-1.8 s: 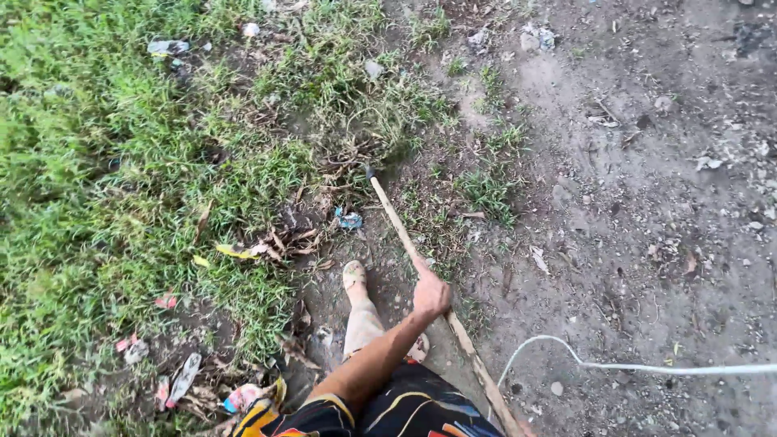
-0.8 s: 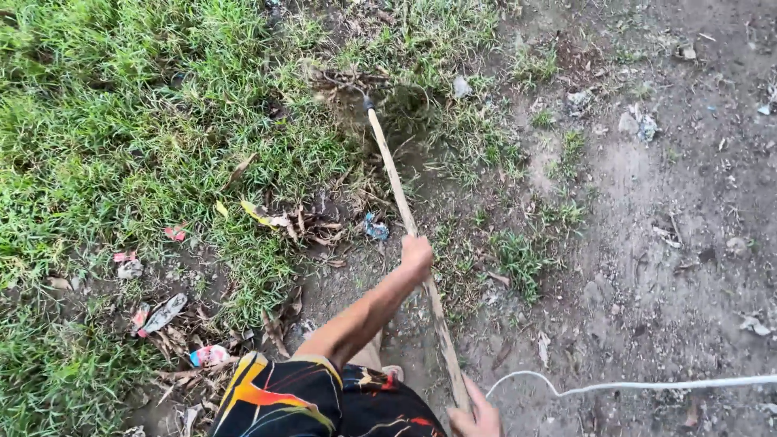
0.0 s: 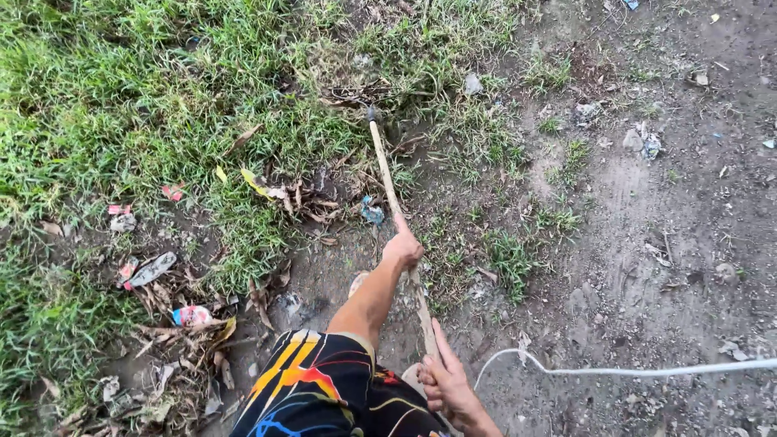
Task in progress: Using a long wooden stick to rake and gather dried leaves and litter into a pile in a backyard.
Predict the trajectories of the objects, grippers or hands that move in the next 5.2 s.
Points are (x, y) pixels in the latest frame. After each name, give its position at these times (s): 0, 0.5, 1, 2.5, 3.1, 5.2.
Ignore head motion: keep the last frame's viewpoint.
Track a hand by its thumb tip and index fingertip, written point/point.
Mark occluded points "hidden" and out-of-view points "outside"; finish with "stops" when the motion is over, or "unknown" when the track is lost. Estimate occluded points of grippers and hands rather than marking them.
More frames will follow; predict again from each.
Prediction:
long wooden-handled rake: (410, 257) (464, 383) (445, 370) outside (471, 381) (329, 291)
clump of dried leaves and grass: (362, 97) (386, 227) (387, 226) (419, 398) (354, 249) (251, 139)
left hand: (416, 248)/(395, 217) (462, 374)/(470, 378) (432, 304)/(414, 279) outside (487, 388)/(494, 396) outside/(361, 432)
right hand: (424, 356)/(438, 321) outside outside unknown

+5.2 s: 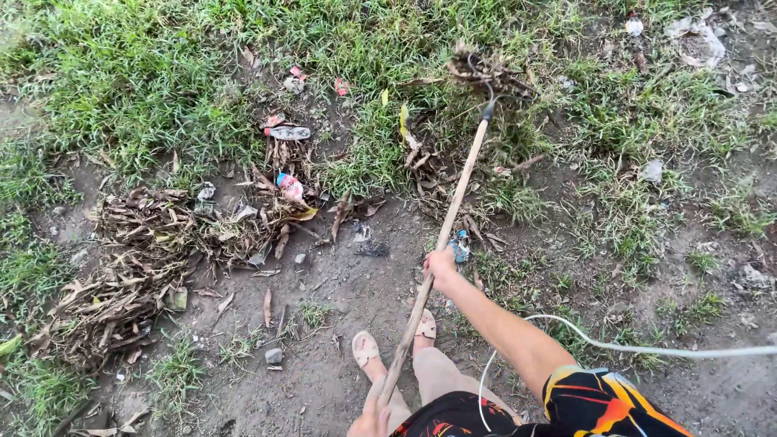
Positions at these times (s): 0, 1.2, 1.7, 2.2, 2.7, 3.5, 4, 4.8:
long wooden-handled rake: (442, 243) (373, 393) outside (376, 308) (361, 292) outside outside (331, 266)
clump of dried leaves and grass: (488, 75) (401, 261) (386, 292) (359, 140) (338, 155) (392, 351) (379, 372) (272, 151)
long yellow leaf: (404, 121) (404, 121) (345, 238) hidden hidden hidden hidden hidden
left hand: (401, 388)/(392, 369) outside unknown
right hand: (426, 259)/(431, 254) (378, 370)/(385, 360) outside (374, 305)/(375, 304) (367, 291)/(370, 283) outside outside (339, 260)/(338, 256)

